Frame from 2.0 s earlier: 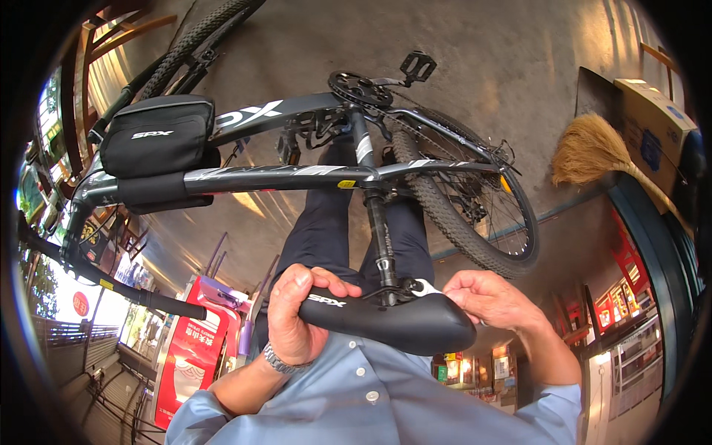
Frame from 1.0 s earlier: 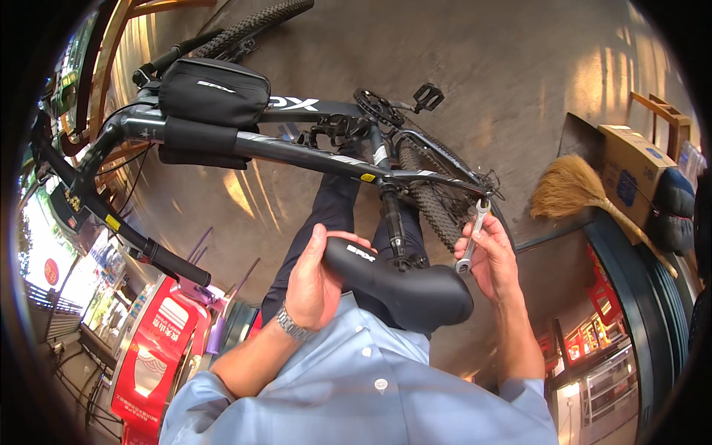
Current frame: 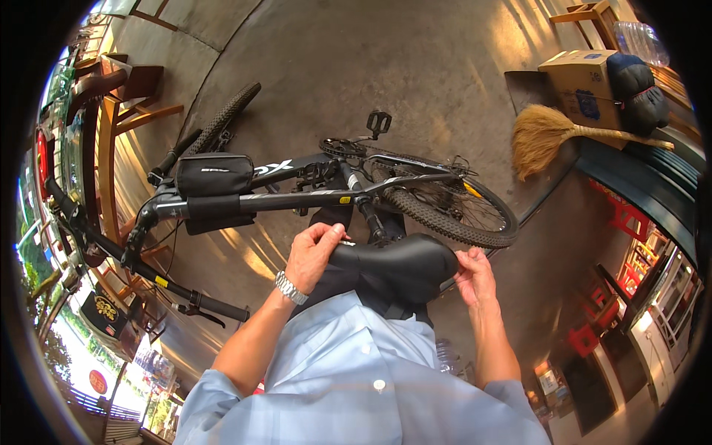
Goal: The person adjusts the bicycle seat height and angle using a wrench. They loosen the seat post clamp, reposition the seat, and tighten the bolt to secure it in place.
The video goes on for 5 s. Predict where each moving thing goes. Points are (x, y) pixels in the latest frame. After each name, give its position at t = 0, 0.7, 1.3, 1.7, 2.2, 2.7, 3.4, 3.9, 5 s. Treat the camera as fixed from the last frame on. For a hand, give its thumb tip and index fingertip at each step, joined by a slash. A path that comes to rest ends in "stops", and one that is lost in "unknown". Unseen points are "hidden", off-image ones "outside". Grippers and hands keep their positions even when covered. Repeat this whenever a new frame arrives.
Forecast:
silver open-end wrench: (454, 280) (416, 257) (455, 224) (435, 239) (426, 261) hidden hidden hidden (421, 258)
black bicycle saddle: (392, 265) (392, 266) (389, 243) (390, 264) (387, 278) (399, 286) (398, 273) (398, 265) (393, 272)
left hand: (339, 227)/(342, 239) (343, 248)/(337, 258) (351, 232)/(347, 220) (405, 222)/(403, 228) (406, 245)/(404, 249) (409, 253)/(409, 256) (418, 240)/(420, 235) (400, 244)/(408, 233) (392, 251)/(400, 242)
right hand: (462, 253)/(472, 253) (438, 261)/(440, 262) (451, 231)/(449, 226) (433, 238)/(440, 235) (434, 255)/(438, 255) (440, 267)/(448, 269) (438, 225)/(432, 232) (429, 244)/(431, 249) (426, 256)/(428, 261)

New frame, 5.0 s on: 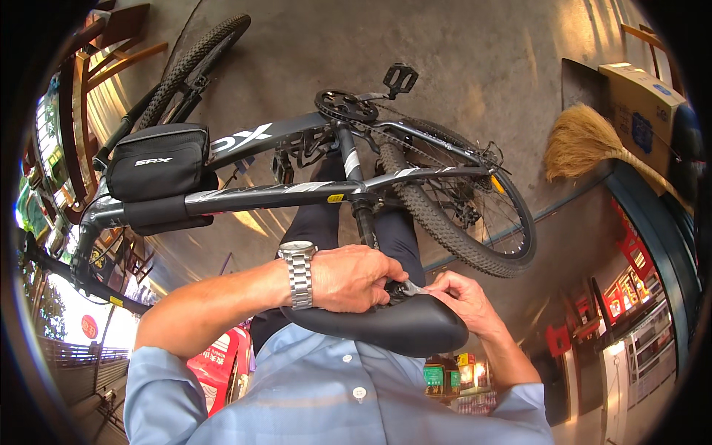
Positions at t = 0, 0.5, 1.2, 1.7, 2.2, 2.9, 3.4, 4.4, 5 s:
silver open-end wrench: (423, 291) (418, 299) (424, 293) (426, 298) (424, 291) (412, 284) (426, 288) (415, 289) (409, 281)
left hand: (388, 300)/(400, 278) (388, 301)/(395, 285) (387, 305)/(398, 283) (388, 307)/(401, 281) (388, 307)/(399, 280) (359, 347)/(342, 299) (359, 347)/(333, 310) (355, 356)/(336, 311) (360, 350)/(315, 312)
right hand: (430, 293)/(430, 296) (428, 302)/(430, 308) (424, 293)/(430, 296) (429, 299)/(435, 302) (426, 291)/(432, 290) (404, 263)/(424, 276) (424, 268)/(445, 279) (415, 265)/(430, 280) (413, 257)/(422, 256)

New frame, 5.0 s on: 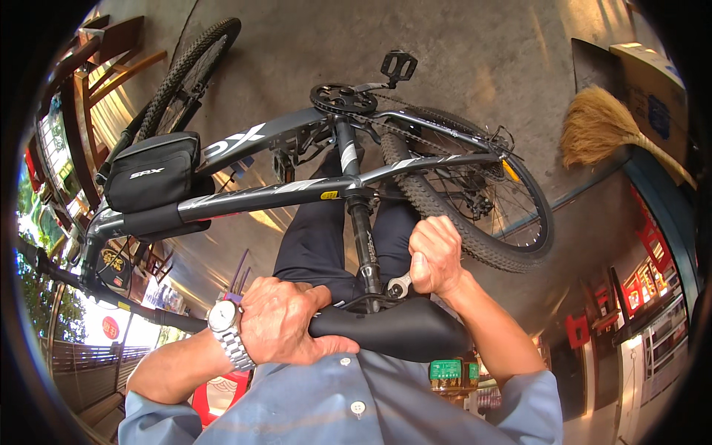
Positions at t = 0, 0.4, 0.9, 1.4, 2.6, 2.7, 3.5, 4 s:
silver open-end wrench: (408, 280) (399, 274) (401, 273) (434, 300) (414, 292) (414, 292) (398, 273) (437, 280)
right hand: (412, 256)/(422, 254) (391, 254)/(407, 236) (391, 246)/(410, 244) (434, 300)/(441, 293) (412, 274)/(429, 284) (411, 269)/(430, 282) (382, 265)/(394, 231) (433, 274)/(450, 275)

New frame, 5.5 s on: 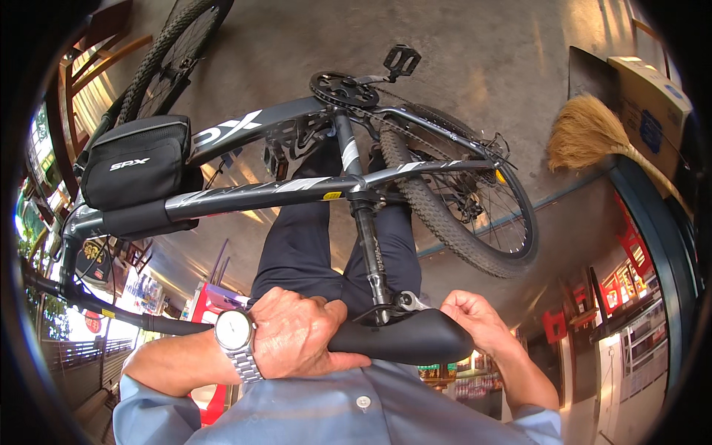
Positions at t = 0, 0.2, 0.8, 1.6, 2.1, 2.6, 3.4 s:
silver open-end wrench: (425, 306) (426, 307) (427, 283) (503, 340) (498, 348) (490, 350) (487, 369)
left hand: (358, 368)/(319, 328) (357, 367)/(319, 329) (359, 367)/(319, 330) (354, 368)/(320, 332) (358, 363)/(324, 328) (356, 364)/(323, 326) (344, 362)/(326, 329)
right hand: (441, 306)/(441, 315) (437, 304)/(439, 319) (423, 264)/(439, 266) (478, 347)/(478, 346) (466, 338)/(474, 346) (457, 336)/(466, 346) (452, 343)/(470, 356)

